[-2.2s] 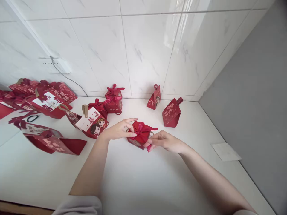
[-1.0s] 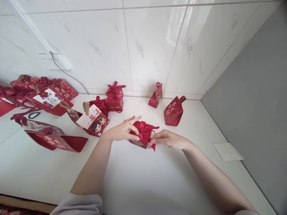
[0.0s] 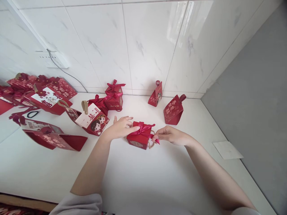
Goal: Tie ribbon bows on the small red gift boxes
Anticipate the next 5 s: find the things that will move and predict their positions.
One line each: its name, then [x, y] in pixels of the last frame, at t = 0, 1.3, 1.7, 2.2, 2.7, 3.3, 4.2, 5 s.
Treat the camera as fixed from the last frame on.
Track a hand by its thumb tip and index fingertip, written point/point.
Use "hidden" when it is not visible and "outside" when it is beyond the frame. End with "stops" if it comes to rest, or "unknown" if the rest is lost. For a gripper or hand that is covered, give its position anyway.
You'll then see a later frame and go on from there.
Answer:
left hand: [138, 128]/[131, 134] [143, 131]/[129, 133] [143, 130]/[133, 133] [137, 135]/[135, 132] [140, 132]/[134, 136] [141, 130]/[132, 135] [141, 129]/[133, 135] [144, 131]/[129, 129]
right hand: [155, 136]/[153, 143] [160, 124]/[158, 126] [161, 138]/[158, 141] [157, 124]/[153, 118] [153, 130]/[151, 131] [152, 131]/[152, 136] [154, 130]/[154, 135] [152, 143]/[156, 141]

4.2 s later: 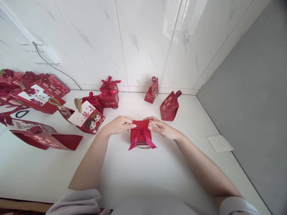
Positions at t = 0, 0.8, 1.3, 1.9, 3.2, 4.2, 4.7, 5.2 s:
small red gift box with ribbon bow and gold rope handles: [141, 133] [138, 132] [139, 131] [140, 131] [138, 121] [137, 126] [137, 122] [136, 120]
left hand: [137, 126]/[129, 132] [140, 128]/[125, 127] [138, 127]/[124, 125] [135, 123]/[131, 126] [133, 120]/[132, 117] [135, 121]/[132, 113] [130, 131]/[121, 107] [139, 134]/[126, 113]
right hand: [150, 127]/[150, 132] [148, 140]/[152, 138] [153, 138]/[158, 133] [152, 138]/[152, 135] [154, 121]/[154, 123] [150, 130]/[148, 124] [149, 124]/[149, 115] [145, 128]/[146, 121]

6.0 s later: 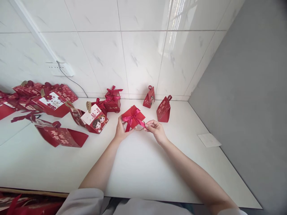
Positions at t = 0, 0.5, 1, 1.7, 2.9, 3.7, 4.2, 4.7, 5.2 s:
small red gift box with ribbon bow and gold rope handles: [133, 118] [136, 118] [140, 117] [139, 118] [138, 117] [140, 117] [142, 110] stops
left hand: [135, 129]/[126, 115] [137, 127]/[130, 112] [138, 127]/[133, 112] [137, 127]/[133, 113] [136, 128]/[132, 113] [137, 127]/[132, 113] [146, 126]/[144, 113] [173, 145]/[178, 138] [158, 122]/[160, 112]
right hand: [146, 125]/[147, 125] [153, 121]/[152, 117] [150, 122]/[148, 114] [148, 123]/[147, 115] [148, 122]/[147, 116] [149, 121]/[147, 116] [152, 95]/[152, 95] [146, 84]/[145, 82] [146, 87]/[147, 85]

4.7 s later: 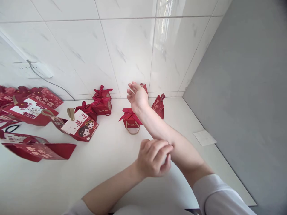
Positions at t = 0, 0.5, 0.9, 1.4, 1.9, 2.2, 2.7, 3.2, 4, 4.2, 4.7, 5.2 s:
left hand: [168, 156]/[173, 149] [150, 131]/[151, 120] [158, 156]/[162, 153] [125, 118]/[125, 122] [130, 125]/[132, 129] [129, 125]/[132, 127] [133, 129]/[134, 130] [133, 129]/[134, 130] [134, 131]/[136, 131] [131, 131]/[129, 135] [134, 132]/[129, 120] [126, 116]/[124, 110]
right hand: [134, 85]/[133, 83] [135, 89]/[136, 87] [139, 93]/[140, 92] [141, 114]/[140, 111] [141, 120]/[144, 125] [143, 119]/[141, 122] [143, 125]/[143, 130] [142, 127]/[143, 130] [140, 132]/[138, 133] [144, 130]/[143, 130] [146, 128]/[141, 123] unknown

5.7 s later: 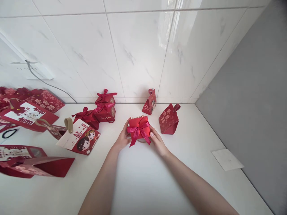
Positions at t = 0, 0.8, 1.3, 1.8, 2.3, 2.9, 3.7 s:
small red gift box with ribbon bow and gold rope handles: [139, 128] [139, 128] [139, 128] [142, 127] [138, 127] [143, 125] [136, 124]
left hand: [137, 139]/[131, 119] [137, 139]/[131, 119] [138, 139]/[131, 119] [137, 138]/[134, 122] [129, 128]/[136, 125] [130, 128]/[132, 123] [128, 126]/[131, 122]
right hand: [151, 132]/[148, 124] [151, 133]/[148, 124] [151, 133]/[148, 124] [152, 132]/[150, 122] [149, 138]/[149, 122] [144, 138]/[157, 121] [145, 137]/[147, 124]

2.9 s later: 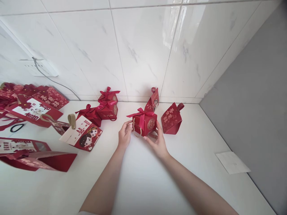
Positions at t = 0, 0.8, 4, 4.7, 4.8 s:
small red gift box with ribbon bow and gold rope handles: [144, 124] [137, 122] [147, 124] [139, 123] [137, 123]
right hand: [146, 137]/[159, 120] [146, 136]/[149, 123] unknown

